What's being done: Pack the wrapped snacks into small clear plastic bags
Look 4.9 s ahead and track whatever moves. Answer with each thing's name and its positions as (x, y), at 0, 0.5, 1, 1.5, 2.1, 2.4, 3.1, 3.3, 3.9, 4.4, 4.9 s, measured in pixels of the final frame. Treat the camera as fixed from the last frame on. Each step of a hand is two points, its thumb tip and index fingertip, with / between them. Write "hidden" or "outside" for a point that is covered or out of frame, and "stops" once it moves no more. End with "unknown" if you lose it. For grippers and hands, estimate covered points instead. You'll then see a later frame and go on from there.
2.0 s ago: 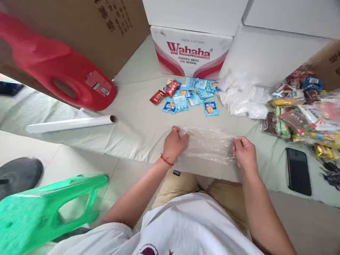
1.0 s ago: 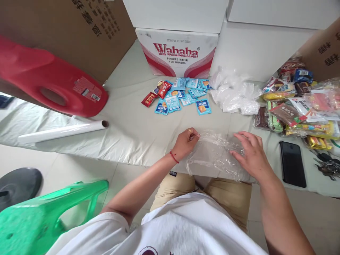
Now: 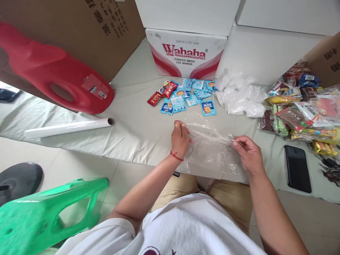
clear plastic sheet: (211, 145) (213, 145) (209, 138) (212, 139) (210, 147) (213, 142) (211, 148) (215, 145) (201, 146) (201, 138) (201, 137)
left hand: (184, 123)/(184, 128) (186, 120)/(183, 121) (188, 121)/(184, 114) (186, 118)/(185, 120) (186, 118)/(187, 120) (185, 118)/(186, 120) (185, 123)/(181, 122) (197, 129)/(196, 131) (197, 127)/(198, 118) (191, 125)/(191, 114) (191, 124)/(191, 114)
right hand: (233, 142)/(235, 143) (241, 121)/(243, 123) (217, 129)/(218, 121) (207, 164)/(199, 164) (221, 142)/(219, 143) (191, 158)/(193, 153) (177, 163)/(172, 159) (178, 165)/(173, 162) (211, 136)/(214, 125) (205, 112)/(203, 109) (169, 87)/(168, 82)

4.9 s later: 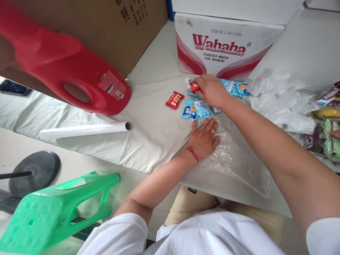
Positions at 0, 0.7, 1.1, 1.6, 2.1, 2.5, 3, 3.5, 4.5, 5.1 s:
clear plastic sheet: (231, 156) (231, 156) (231, 156) (231, 157) (230, 143) (227, 139) (234, 139) (232, 139) (231, 151) (247, 154)
red and white snack packet: (193, 86) (229, 141) (228, 144) (230, 145) (230, 145) (230, 145) (231, 144) (230, 145) (230, 151) (239, 154)
left hand: (220, 137)/(219, 123) (216, 133)/(219, 123) (217, 133)/(218, 122) (217, 131)/(217, 122) (211, 126)/(213, 118) (237, 179)/(242, 171) (219, 144)/(222, 139) (216, 146)/(221, 139) (189, 127)/(191, 121) (227, 147)/(233, 146)
right hand: (197, 90)/(195, 83) (232, 135)/(231, 123) (224, 152)/(222, 136) (248, 179)/(244, 169) (239, 131)/(237, 133) (235, 125)/(236, 129) (267, 123)/(264, 122) (226, 117)/(226, 119) (240, 162)/(219, 155) (236, 171)/(223, 168)

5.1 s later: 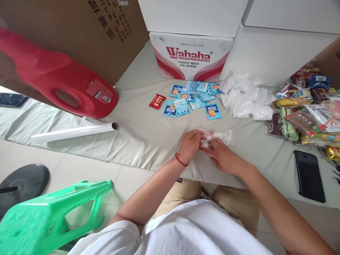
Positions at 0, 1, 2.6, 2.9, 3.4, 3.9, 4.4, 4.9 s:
clear plastic sheet: (214, 138) (212, 144) (297, 95) (297, 92) stops
red and white snack packet: (209, 139) (212, 144) (297, 95) (297, 92) stops
clear plastic sheet: hidden hidden hidden hidden (230, 92) (219, 117) (209, 114) (210, 117)
left hand: (200, 135)/(206, 135) (209, 157)/(217, 148) (185, 125)/(188, 125) (181, 120)/(177, 118) (189, 122)/(178, 123) (199, 116)/(200, 120) (208, 115)/(203, 121) (209, 118)/(207, 125)
right hand: (211, 156)/(200, 155) (222, 146)/(214, 145) (302, 96)/(302, 96) (247, 119)/(246, 119) (222, 96)/(226, 99) (222, 114)/(226, 115) (209, 129)/(211, 125) (210, 128)/(212, 124)

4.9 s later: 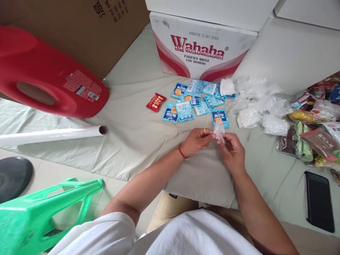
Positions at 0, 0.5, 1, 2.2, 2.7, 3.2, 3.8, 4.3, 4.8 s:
clear plastic sheet: (219, 131) (226, 129) (224, 137) (223, 130) (221, 126) (216, 131) (216, 126) (216, 129) (217, 129)
left hand: (220, 135)/(215, 140) (212, 131)/(205, 133) (212, 132)/(207, 130) (204, 119)/(199, 123) (202, 116)/(195, 122) (207, 126)/(201, 127) (206, 121)/(203, 120) (215, 138)/(210, 136) (214, 138)/(209, 134)
right hand: (218, 143)/(220, 137) (247, 134)/(245, 137) (232, 141)/(232, 139) (248, 134)/(248, 137) (252, 137)/(265, 131) (233, 133)/(231, 132) (229, 143)/(225, 140) (222, 146)/(217, 143) (223, 140)/(223, 138)

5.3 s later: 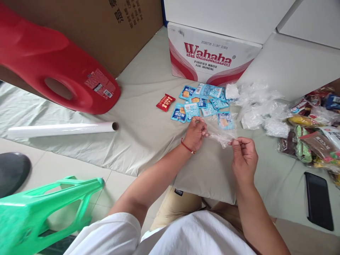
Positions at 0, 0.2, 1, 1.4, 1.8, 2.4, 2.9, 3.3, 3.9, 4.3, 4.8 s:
clear plastic sheet: (219, 132) (222, 133) (219, 143) (222, 147) (221, 144) (216, 151) (205, 161) (204, 158) (207, 157) (211, 162) (208, 164)
left hand: (207, 119)/(202, 122) (209, 119)/(203, 122) (202, 117)/(198, 119) (205, 123)/(202, 119) (212, 136)/(216, 139) (208, 165)/(200, 141) (197, 172)/(195, 157) (193, 176)/(191, 159) (184, 185)/(186, 168) (184, 187)/(187, 171) (184, 188)/(188, 173)
right hand: (235, 142)/(234, 142) (242, 141)/(241, 143) (232, 147)/(232, 151) (244, 152)/(244, 152) (229, 145)/(231, 144) (248, 148)/(249, 149) (215, 151)/(216, 150) (224, 135)/(226, 138) (222, 127)/(221, 127) (239, 149)/(238, 145) (209, 128)/(211, 127)

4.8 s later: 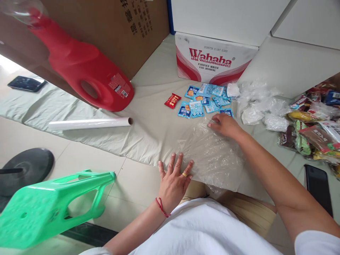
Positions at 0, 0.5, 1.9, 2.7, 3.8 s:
left hand: (189, 175)/(193, 162) (187, 147)/(175, 129) (203, 134)/(204, 128) (203, 127)/(202, 118) (209, 127)/(210, 117)
right hand: (212, 123)/(214, 122) (206, 119)/(204, 119) (183, 177)/(178, 163) (241, 162)/(243, 148) (230, 113)/(229, 114)

